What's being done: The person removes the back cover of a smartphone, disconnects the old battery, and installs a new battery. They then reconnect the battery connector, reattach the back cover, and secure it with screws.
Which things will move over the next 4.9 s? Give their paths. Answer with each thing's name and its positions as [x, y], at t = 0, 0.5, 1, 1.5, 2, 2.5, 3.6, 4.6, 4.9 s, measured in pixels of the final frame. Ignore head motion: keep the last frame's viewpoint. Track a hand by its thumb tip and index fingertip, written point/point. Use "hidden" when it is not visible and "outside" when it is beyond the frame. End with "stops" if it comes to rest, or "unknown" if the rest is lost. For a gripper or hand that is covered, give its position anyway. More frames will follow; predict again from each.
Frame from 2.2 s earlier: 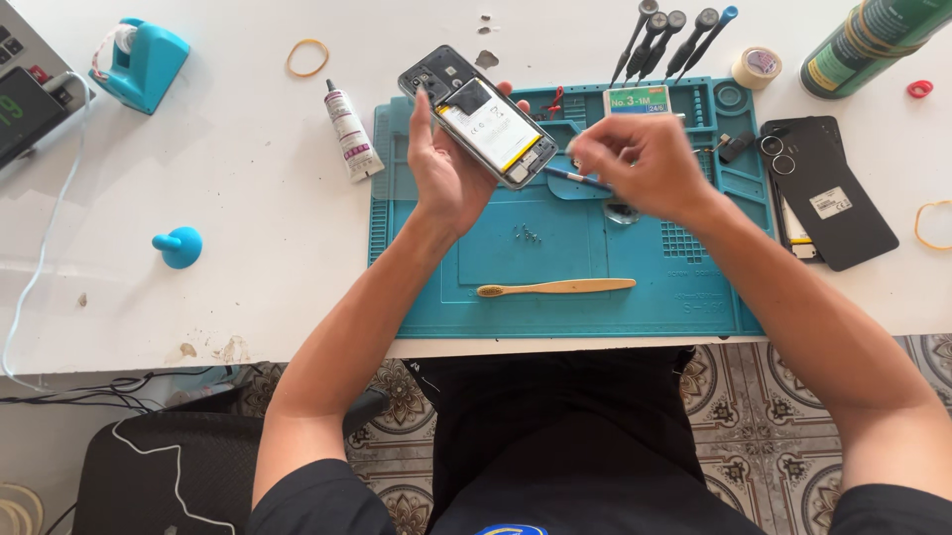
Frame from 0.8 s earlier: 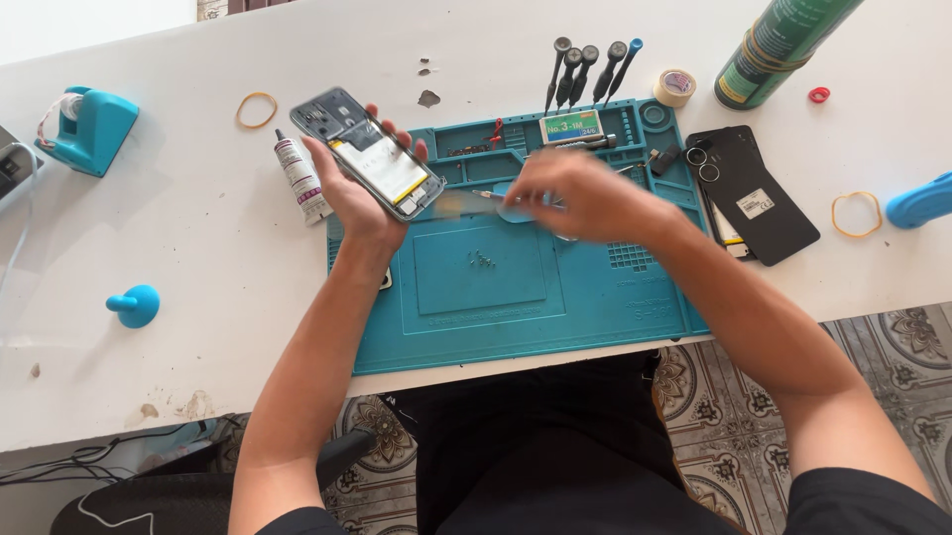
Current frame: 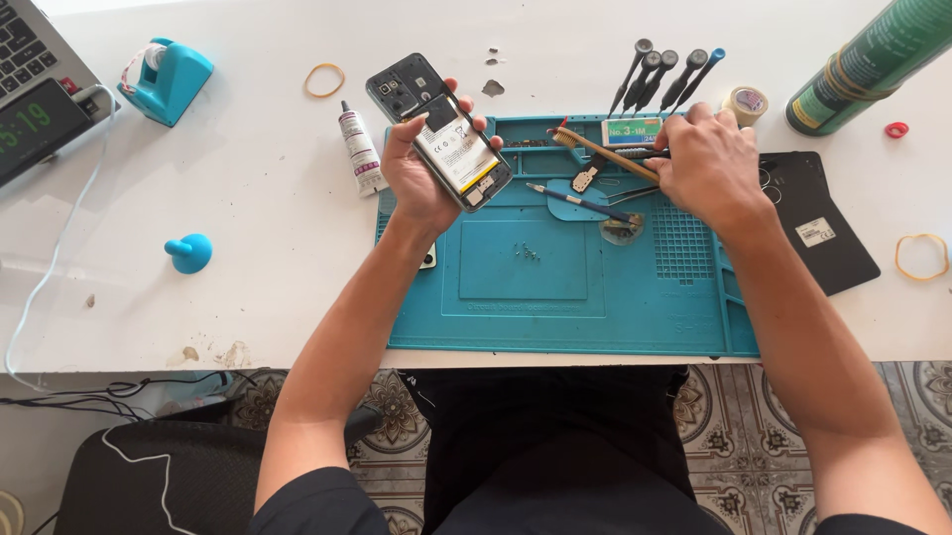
opened smartphone with exposed battery: [439, 131] [449, 135] [455, 139] [460, 150] [465, 154] [465, 153] [484, 154] stops
dark precision screwdriver: [635, 152] [628, 152] [640, 141] [596, 182] [557, 206] [559, 203] [573, 180] stops
left hand: [418, 124]/[452, 81] [422, 135]/[476, 82] [428, 144]/[481, 90] [448, 119]/[481, 108] [466, 123]/[490, 112] [458, 120]/[491, 115] [476, 147]/[516, 105] stops
right hand: [650, 162]/[663, 144] [663, 157]/[673, 149] [622, 131]/[644, 134] [585, 203]/[594, 160] [551, 220]/[560, 162] [548, 220]/[558, 158] [571, 195]/[574, 138] [570, 196]/[569, 141] [565, 199]/[559, 152]

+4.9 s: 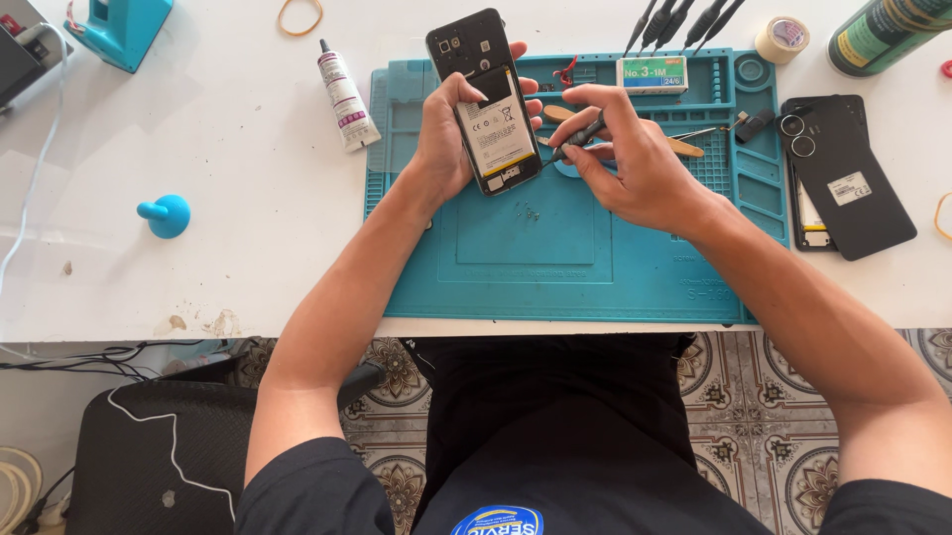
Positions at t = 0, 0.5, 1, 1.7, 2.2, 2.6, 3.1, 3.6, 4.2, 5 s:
opened smartphone with exposed battery: [483, 101] [485, 104] [479, 100] [465, 89] stops
dark precision screwdriver: [580, 137] [599, 134] [601, 145] [586, 147] stops
left hand: [474, 93]/[520, 46] [477, 94]/[522, 48] [471, 90]/[513, 40] [458, 83]/[493, 29] stops
right hand: [573, 152]/[567, 98] [568, 136]/[602, 119] [581, 148]/[593, 139] [568, 150]/[568, 144] [567, 156]/[569, 147] [567, 156]/[569, 150] [566, 155]/[569, 149] [567, 155]/[571, 150] [568, 142]/[576, 165] [566, 142]/[577, 165]

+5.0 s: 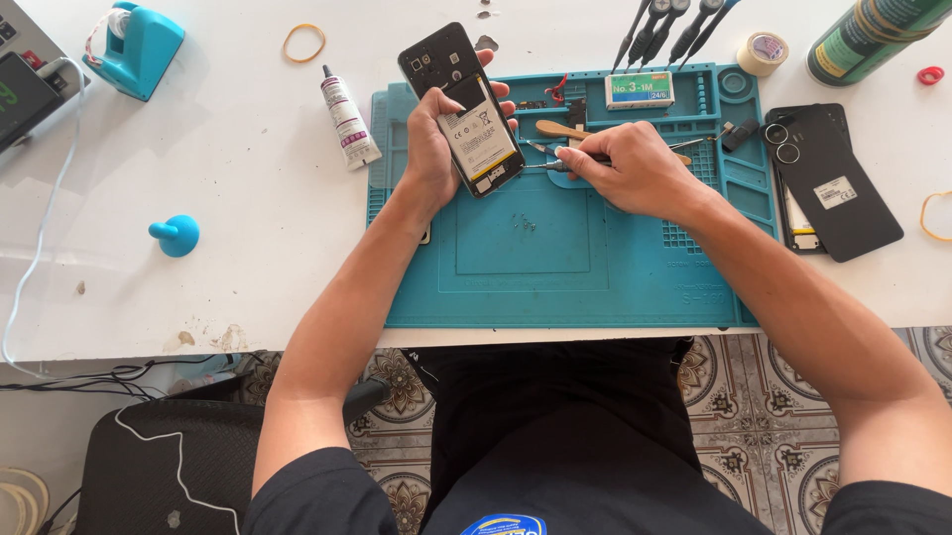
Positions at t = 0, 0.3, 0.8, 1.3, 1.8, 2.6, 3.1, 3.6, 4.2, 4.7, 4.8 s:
dark precision screwdriver: [577, 163] [577, 164] [576, 177] [575, 178] [575, 176] [576, 180] [574, 174] [590, 144] hidden hidden hidden
right hand: [561, 156]/[572, 178] [561, 156]/[572, 178] [554, 181]/[529, 161] [552, 182]/[528, 164] [557, 179]/[543, 163] [557, 181]/[527, 162] [554, 177]/[545, 151] [573, 142]/[565, 120] [571, 191]/[577, 186] stops

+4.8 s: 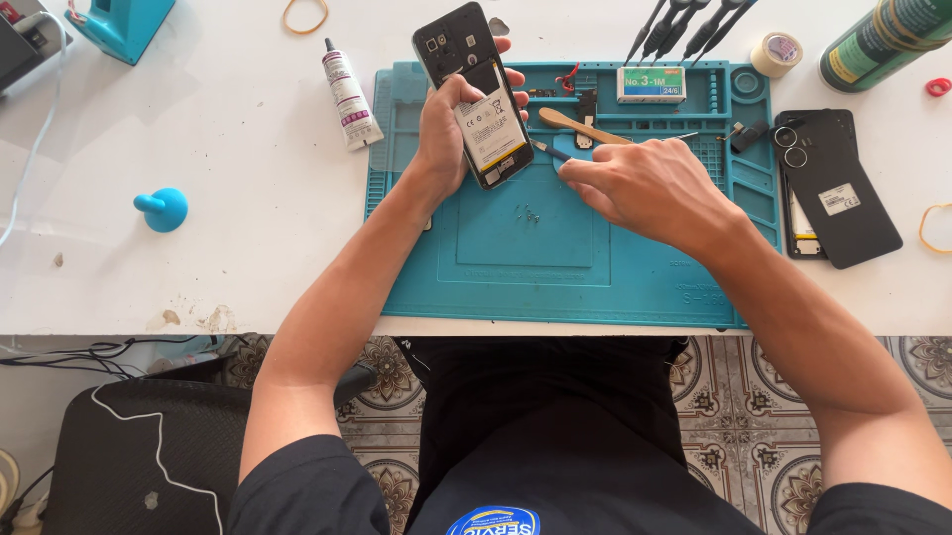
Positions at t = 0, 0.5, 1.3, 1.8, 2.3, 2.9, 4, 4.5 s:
dark precision screwdriver: hidden [623, 140] [637, 182] [637, 184] [636, 179] [611, 143] [574, 172] [572, 174]
right hand: [580, 189]/[576, 180] [602, 142]/[595, 95] [623, 203]/[609, 182] [623, 203]/[608, 181] [610, 193]/[598, 175] [604, 161]/[595, 131] [560, 188]/[543, 162] [558, 189]/[538, 164]

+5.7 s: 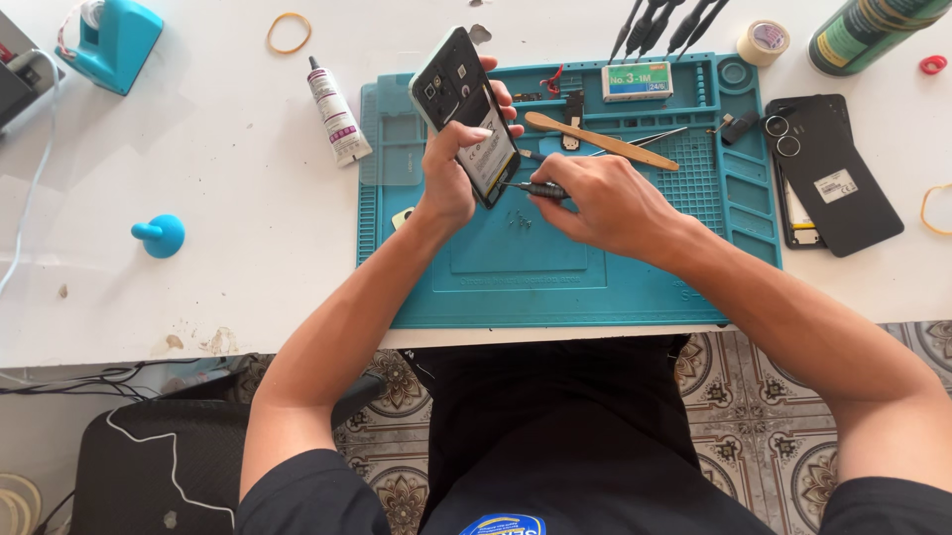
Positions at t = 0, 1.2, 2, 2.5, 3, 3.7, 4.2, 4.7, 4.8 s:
left hand: [476, 137]/[491, 63] [476, 139]/[494, 69] [468, 119]/[487, 60] [461, 112]/[480, 58] [478, 137]/[500, 89] [478, 153]/[480, 58] [477, 150]/[484, 56] [473, 141]/[479, 51] [477, 141]/[482, 53]
right hand: [531, 205]/[539, 178] [524, 200]/[544, 187] [523, 201]/[537, 182] [536, 195]/[531, 174] [535, 197]/[545, 168] [531, 195]/[543, 174] [534, 187]/[552, 174] [544, 210]/[561, 198] [545, 207]/[562, 195]

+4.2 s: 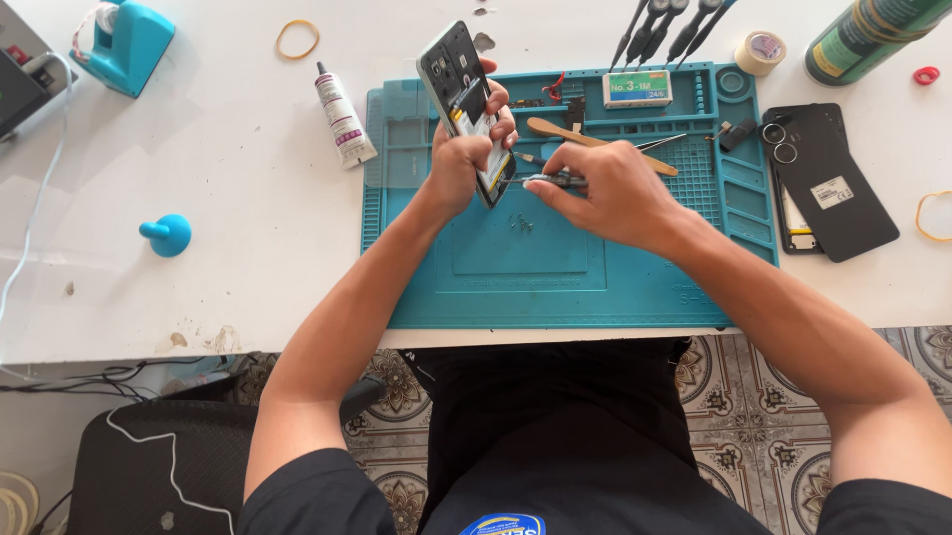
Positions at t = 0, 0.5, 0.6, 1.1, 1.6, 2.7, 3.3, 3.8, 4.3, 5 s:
opened smartphone with exposed battery: [467, 113] [460, 109] [463, 107] [466, 106] [458, 108] [475, 106] [488, 115] [473, 114] stops
dark precision screwdriver: [556, 180] [564, 199] [566, 196] [578, 169] [578, 172] [581, 162] stops
left hand: [479, 155]/[488, 64] [475, 147]/[482, 58] [479, 146]/[485, 60] [483, 138]/[489, 58] [470, 143]/[482, 62] [472, 140]/[512, 47] [513, 140]/[525, 65] [496, 139]/[512, 75] stops
right hand: [535, 191]/[553, 179] [545, 215]/[562, 203] [546, 211]/[563, 200] [555, 177]/[574, 165] [553, 178]/[566, 168] [562, 163]/[575, 162] [569, 158]/[577, 158] [564, 173]/[571, 164] stops

